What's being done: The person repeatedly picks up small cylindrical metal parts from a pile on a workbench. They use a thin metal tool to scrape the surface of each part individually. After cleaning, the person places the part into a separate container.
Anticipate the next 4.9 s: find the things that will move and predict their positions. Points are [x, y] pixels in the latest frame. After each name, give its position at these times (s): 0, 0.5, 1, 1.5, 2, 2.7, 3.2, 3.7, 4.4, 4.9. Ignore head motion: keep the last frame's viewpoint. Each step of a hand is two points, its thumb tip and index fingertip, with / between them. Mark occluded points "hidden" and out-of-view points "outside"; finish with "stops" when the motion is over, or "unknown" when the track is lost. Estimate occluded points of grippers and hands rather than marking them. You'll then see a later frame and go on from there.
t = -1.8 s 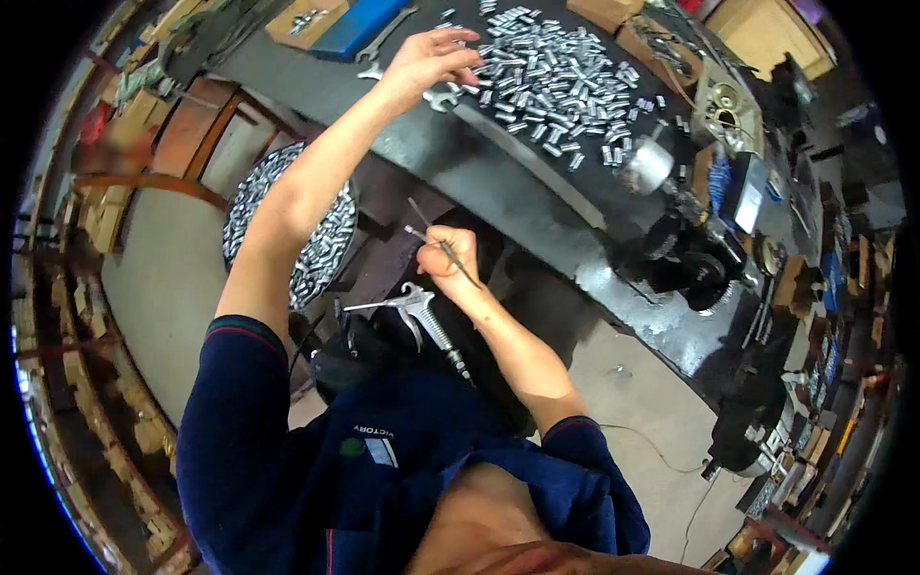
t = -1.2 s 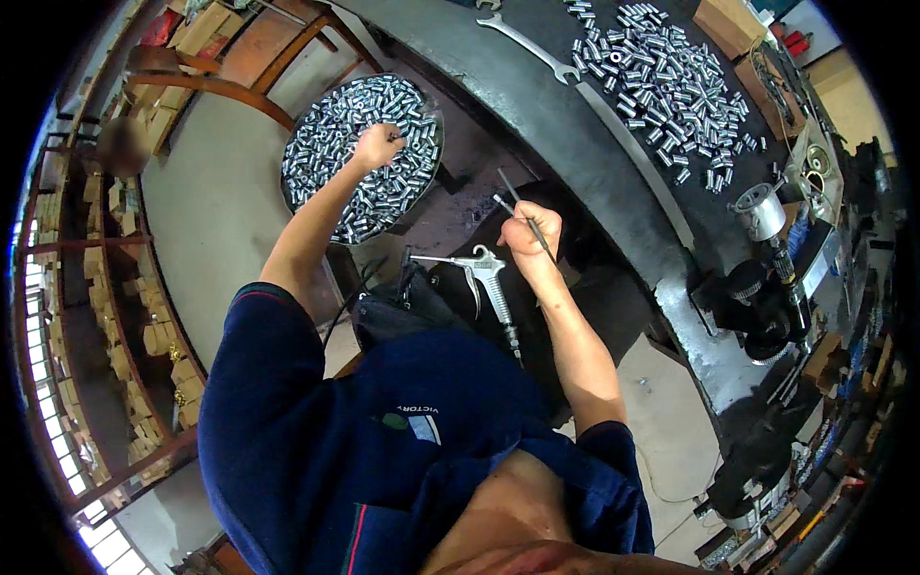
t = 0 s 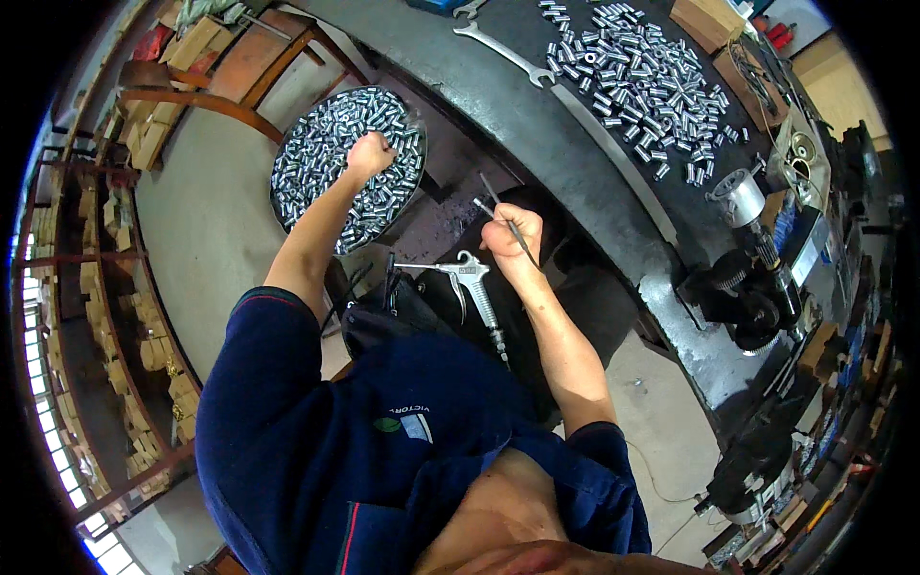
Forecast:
small cylindrical metal part: [387, 144] [437, 174] [471, 196] [465, 169] [452, 176] [617, 40] hidden hidden hidden hidden
small cylindrical metal part: hidden hidden hidden hidden hidden hidden hidden [392, 161] [439, 179] [449, 183]
left hand: [391, 154]/[385, 150] [427, 164]/[442, 170] [474, 191]/[473, 192] [477, 184]/[479, 179] [450, 184]/[465, 170] [621, 59]/[626, 43] [382, 163]/[386, 151] [390, 165]/[392, 161] [437, 180]/[441, 173] [453, 198]/[457, 186]

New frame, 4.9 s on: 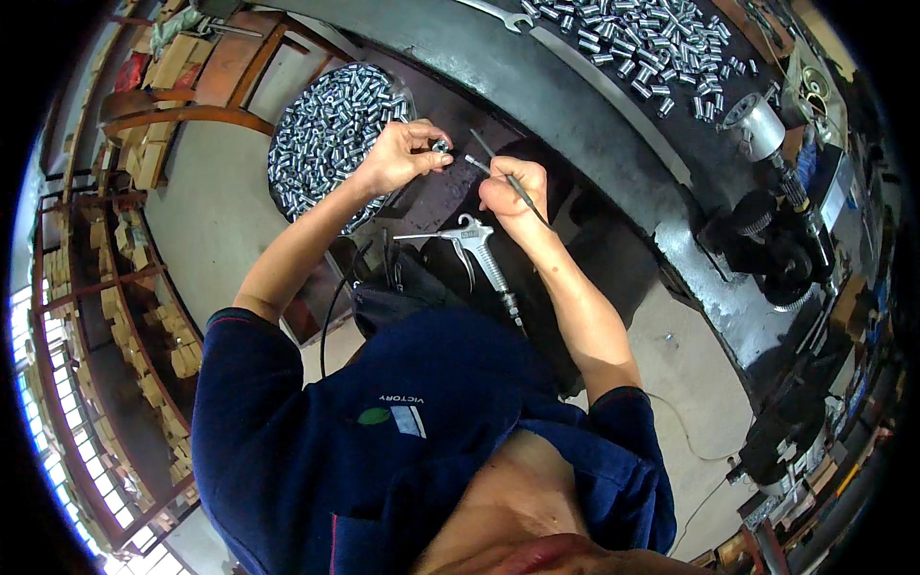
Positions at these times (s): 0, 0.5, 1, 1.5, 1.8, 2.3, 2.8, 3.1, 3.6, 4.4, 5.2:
thin metal file: [512, 180] [505, 184] [519, 179] [535, 169] [516, 162] [516, 184] [521, 177] [535, 172] [532, 173] [517, 176] [507, 184]
short metal plug gauge: [482, 167] [478, 171] [489, 161] [488, 165] [500, 158] [473, 172] [484, 166] [501, 157] [495, 164] [487, 168] [478, 168]
small cylindrical metal part: [440, 147] [460, 161] [471, 146] [465, 146] [429, 107] [441, 139] [478, 36] hidden hidden hidden hidden
small cylindrical metal part: hidden hidden hidden hidden hidden hidden hidden hidden hidden [396, 120] [451, 158]
left hand: [446, 161]/[449, 148] [455, 167]/[466, 155] [474, 151]/[477, 150] [475, 152]/[482, 150] [432, 118]/[438, 109] [439, 146]/[452, 130] [477, 43]/[480, 29] outside [492, 154]/[494, 161] [394, 123]/[394, 122] [450, 140]/[454, 159]
right hand: [488, 186]/[501, 193] [487, 187]/[498, 194] [489, 178]/[506, 188] [498, 171]/[516, 182] [515, 170]/[533, 185] [488, 192]/[502, 205] [492, 183]/[506, 199] [504, 172]/[517, 193] [500, 172]/[502, 189] [493, 180]/[512, 196] [485, 191]/[504, 195]

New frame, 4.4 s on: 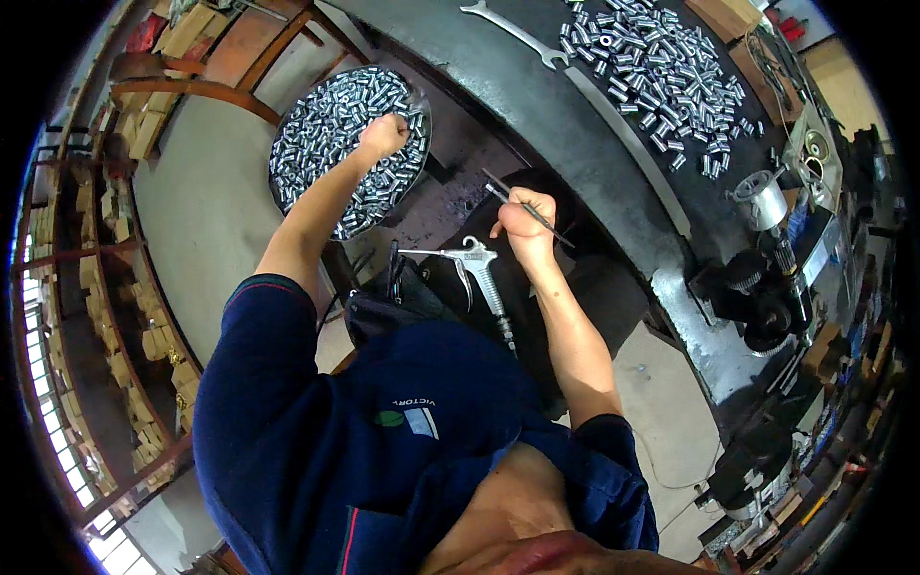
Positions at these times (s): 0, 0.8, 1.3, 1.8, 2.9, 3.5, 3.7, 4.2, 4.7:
thin metal file: [528, 207] [519, 214] [520, 212] [547, 207] [527, 210] [537, 206] [534, 208] [529, 208] [523, 212]
small cylindrical metal part: [405, 129] [466, 180] [486, 180] [464, 146] [593, 35] hidden hidden hidden hidden
small cylindrical metal part: hidden hidden hidden hidden hidden hidden hidden [405, 143] [447, 162]
left hand: [403, 132]/[403, 132] [468, 162]/[468, 181] [483, 183]/[489, 176] [471, 157]/[475, 150] [591, 50]/[593, 31] [402, 141]/[398, 142] [418, 139]/[414, 135] [406, 147]/[407, 140] [440, 154]/[454, 150]

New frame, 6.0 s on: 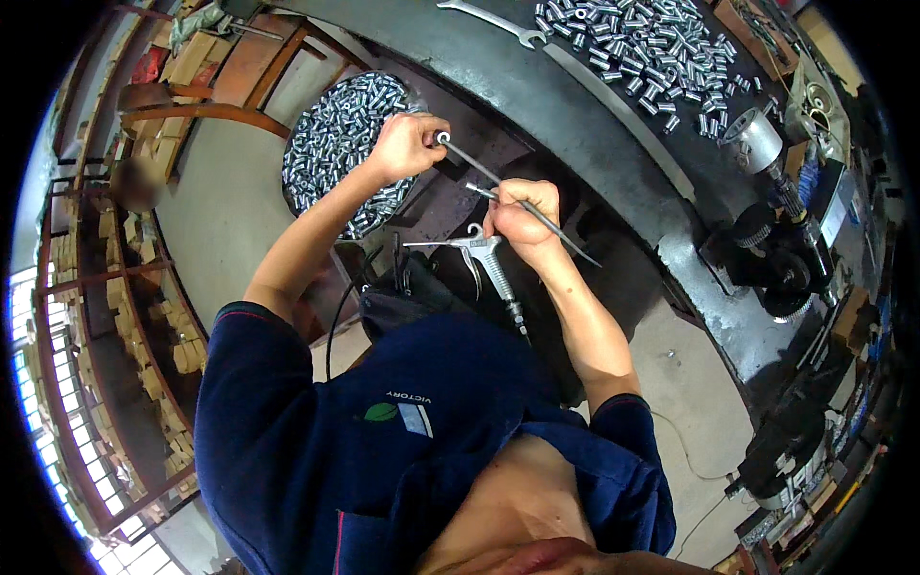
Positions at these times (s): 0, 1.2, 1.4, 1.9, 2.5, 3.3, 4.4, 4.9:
thin metal file: [523, 203] [523, 200] [519, 201] [520, 201] [516, 199] [538, 192] [519, 198] [519, 201]
short metal plug gauge: [484, 193] [492, 185] [488, 187] [492, 187] [485, 186] [503, 177] [489, 186] [487, 185]
small cylindrical metal part: hidden hidden hidden [411, 146] [463, 176] [453, 145] [571, 38] hidden
left hand: [439, 149]/[445, 133] [477, 37]/[480, 23] [392, 112]/[401, 100] [409, 148]/[413, 144] [466, 192]/[468, 174] [461, 156]/[463, 149] [563, 44]/[566, 28] [417, 79]/[422, 76]

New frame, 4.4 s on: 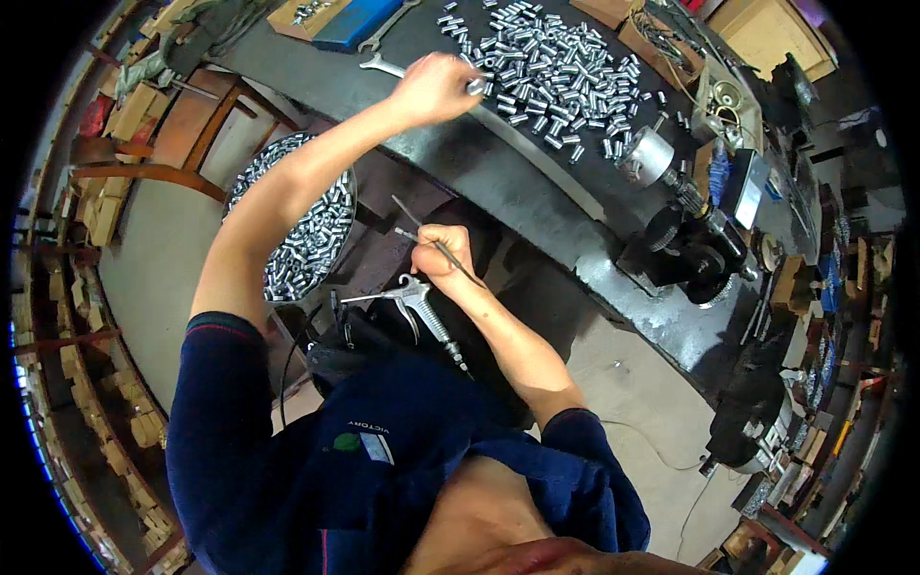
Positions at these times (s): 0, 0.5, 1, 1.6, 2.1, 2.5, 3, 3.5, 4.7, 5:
small cylindrical metal part: hidden hidden [346, 205] [374, 211] [395, 225] [398, 215] [361, 199] [350, 180] hidden hidden
left hand: [467, 93]/[470, 77] [337, 141]/[341, 137] [342, 210]/[342, 206] [362, 194]/[367, 196] [391, 212]/[397, 220] [407, 220]/[412, 217] [361, 206]/[364, 192] [358, 188]/[359, 175] [336, 215]/[325, 210] [331, 210]/[328, 201]

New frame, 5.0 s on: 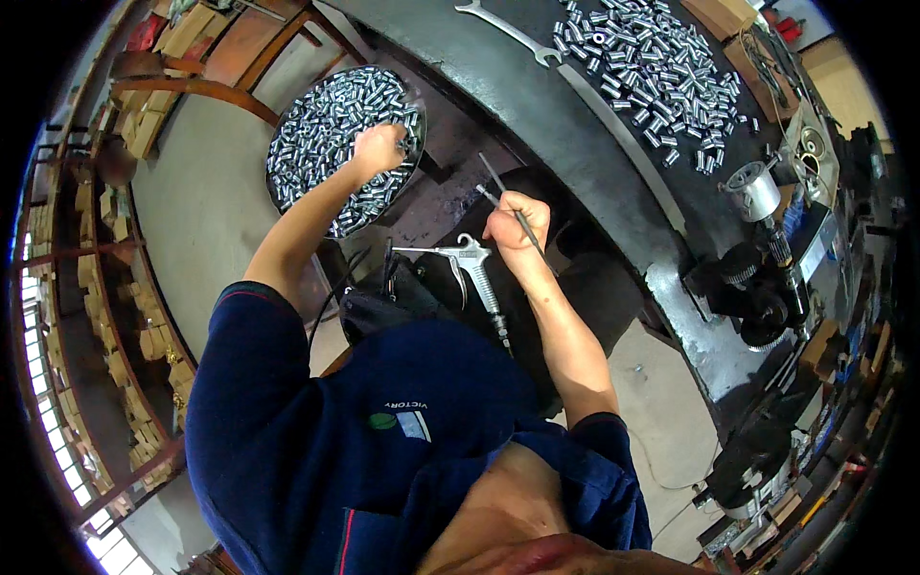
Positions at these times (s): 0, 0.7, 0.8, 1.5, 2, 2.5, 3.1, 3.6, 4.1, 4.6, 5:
small cylindrical metal part: [402, 144] [456, 171] [457, 172] [477, 175] [441, 138] [473, 173] [577, 39] hidden hidden hidden hidden
small cylindrical metal part: hidden hidden hidden hidden hidden hidden hidden hidden hidden [400, 147] [433, 158]
left hand: [398, 150]/[396, 139] [450, 151]/[461, 175] [454, 154]/[464, 177] [482, 182]/[487, 176] [447, 146]/[450, 135] [460, 174]/[482, 162] [574, 50]/[569, 35] [448, 36]/[450, 28] [399, 147]/[390, 146] [399, 150]/[395, 148] [431, 143]/[434, 155]

